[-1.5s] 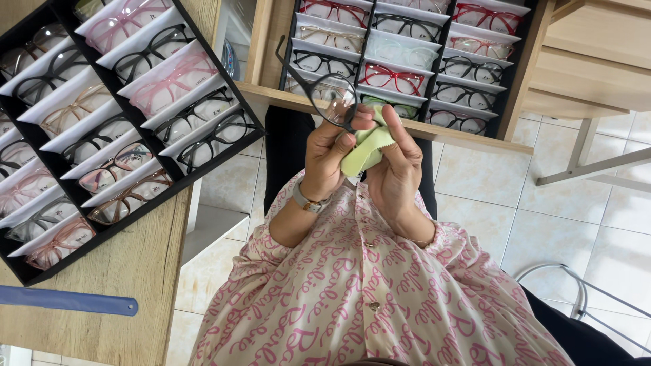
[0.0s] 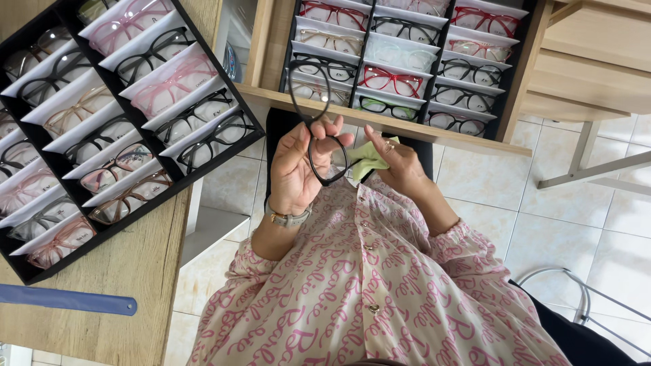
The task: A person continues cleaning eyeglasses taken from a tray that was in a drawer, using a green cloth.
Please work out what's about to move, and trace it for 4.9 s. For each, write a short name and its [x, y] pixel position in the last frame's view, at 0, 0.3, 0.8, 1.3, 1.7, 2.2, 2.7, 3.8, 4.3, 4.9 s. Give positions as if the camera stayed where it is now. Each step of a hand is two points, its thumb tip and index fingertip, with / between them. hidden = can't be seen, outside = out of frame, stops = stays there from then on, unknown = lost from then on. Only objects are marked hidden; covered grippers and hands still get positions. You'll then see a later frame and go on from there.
black-framed eyeglasses: [317, 124] [353, 137] [347, 135] [351, 143] [357, 174] [367, 190] [384, 157] [448, 78] hidden hidden
green cleaning cloth: [366, 158] [394, 107] [352, 120] [368, 132] [416, 111] [435, 101] [419, 161] [532, 117] [498, 105] [504, 103]
left hand: [304, 131]/[321, 138] [344, 146]/[356, 162] [340, 145]/[350, 160] [355, 148]/[342, 150] [352, 166]/[349, 168] [366, 198]/[369, 194] [384, 168]/[381, 163] [443, 82]/[438, 85] [490, 10]/outside [477, 6]/[485, 1]
right hand: [376, 158]/[375, 131] [420, 123]/[415, 82] [367, 124]/[364, 123] [391, 117]/[369, 121] [438, 83]/[408, 79] [466, 94]/[446, 89] [433, 150]/[385, 150] [539, 114]/[531, 83] [505, 115]/[506, 84] [509, 105]/[502, 85]

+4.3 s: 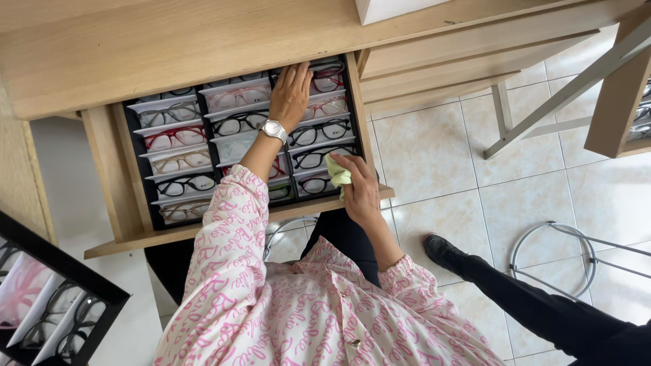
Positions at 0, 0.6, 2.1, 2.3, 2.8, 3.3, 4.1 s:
green cleaning cloth: [338, 173] [338, 172] [317, 194] [248, 224] [297, 216] [346, 233] [354, 234]
black tray of eyeglasses: [36, 310] [36, 310] [36, 310] [36, 310] [156, 125] [209, 149] [215, 162]
left hand: [310, 78]/[311, 67] [301, 77]/[305, 70] [156, 363]/[147, 332] outside [8, 265]/outside [46, 260]/[74, 260] [70, 264]/[79, 257]
right hand: [350, 177]/[333, 154] [341, 175]/[332, 155] [333, 194]/[323, 165] [258, 227]/[249, 193] [297, 202]/[294, 176] [349, 223]/[351, 197] [362, 222]/[363, 198]

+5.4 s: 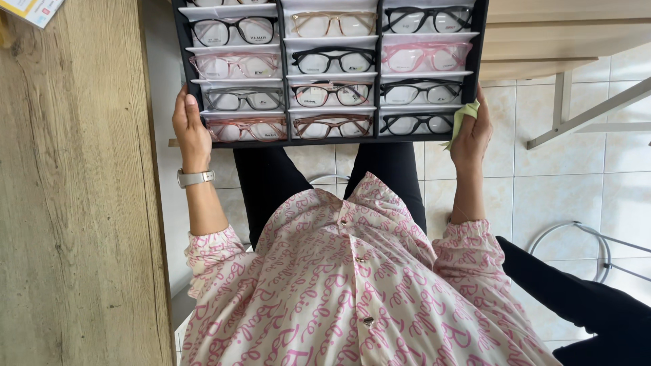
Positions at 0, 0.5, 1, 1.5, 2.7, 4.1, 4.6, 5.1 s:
green cleaning cloth: [463, 120] [463, 118] [470, 124] [486, 141] [327, 142] [319, 140] [339, 177] [376, 219]
translucent rose-pink eyeglasses: [247, 129] [247, 129] [247, 129] [240, 128] [270, 211] [339, 209] [294, 217] [264, 262]
left hand: [188, 95]/[189, 80] [191, 88]/[192, 76] [197, 107]/[202, 98] [254, 127]/[246, 114] [283, 218]/[281, 207] [338, 173]/[331, 157] [298, 163]/[238, 157] [276, 196]/[258, 188]
right hand: [472, 109]/[480, 81] [472, 104]/[478, 77] [482, 110]/[485, 84] [512, 138]/[536, 112] [345, 143]/[347, 132] [341, 156]/[332, 159] [341, 192]/[341, 185] [377, 208]/[382, 210]

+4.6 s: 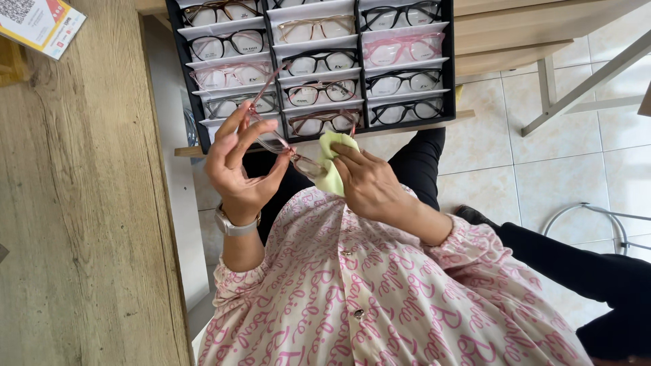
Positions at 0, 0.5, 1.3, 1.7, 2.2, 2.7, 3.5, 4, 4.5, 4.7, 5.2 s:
green cleaning cloth: [335, 161] [373, 191] [331, 114] [380, 98] [323, 152] [347, 157] [326, 170] [318, 174] [320, 173] [325, 169] [326, 147]
translucent rose-pink eyeglasses: [291, 155] [275, 191] [299, 173] [260, 167] [312, 176] [335, 178] [294, 179] [290, 166] [275, 172] [295, 165] [314, 161]
left hand: [295, 146]/[240, 137] [277, 177]/[260, 170] [294, 181]/[280, 163] [281, 171]/[264, 174] [324, 185]/[316, 182] [332, 188]/[333, 202] [291, 191]/[311, 169] [282, 184]/[302, 164] [272, 190]/[285, 185] [285, 183]/[302, 181] [304, 181]/[325, 172]
right hand: [338, 174]/[338, 169] [372, 178]/[378, 182] [357, 105]/[342, 110] [387, 137]/[375, 86] [315, 166]/[338, 95] [344, 164]/[354, 132] [320, 178]/[326, 160] [310, 201]/[340, 191] [317, 194]/[345, 191] [315, 182]/[338, 174] [309, 157]/[327, 92]

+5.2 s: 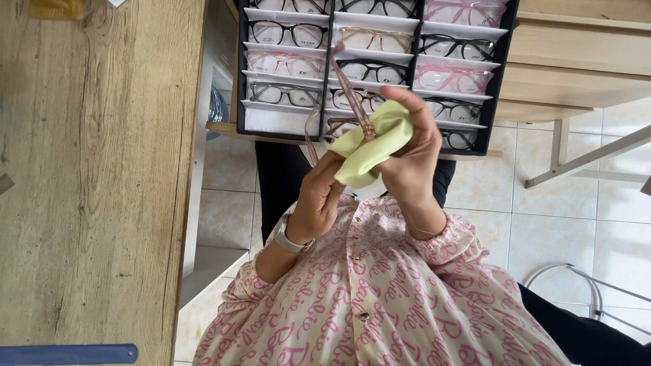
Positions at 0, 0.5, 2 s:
green cleaning cloth: [371, 144] [385, 161] [371, 136]
translucent rose-pink eyeglasses: [346, 158] [358, 173] [349, 224]
left hand: [342, 173]/[362, 169] [353, 180]/[355, 186] [349, 231]/[361, 229]
right hand: [352, 151]/[386, 92] [373, 162]/[400, 115] [366, 132]/[346, 148]

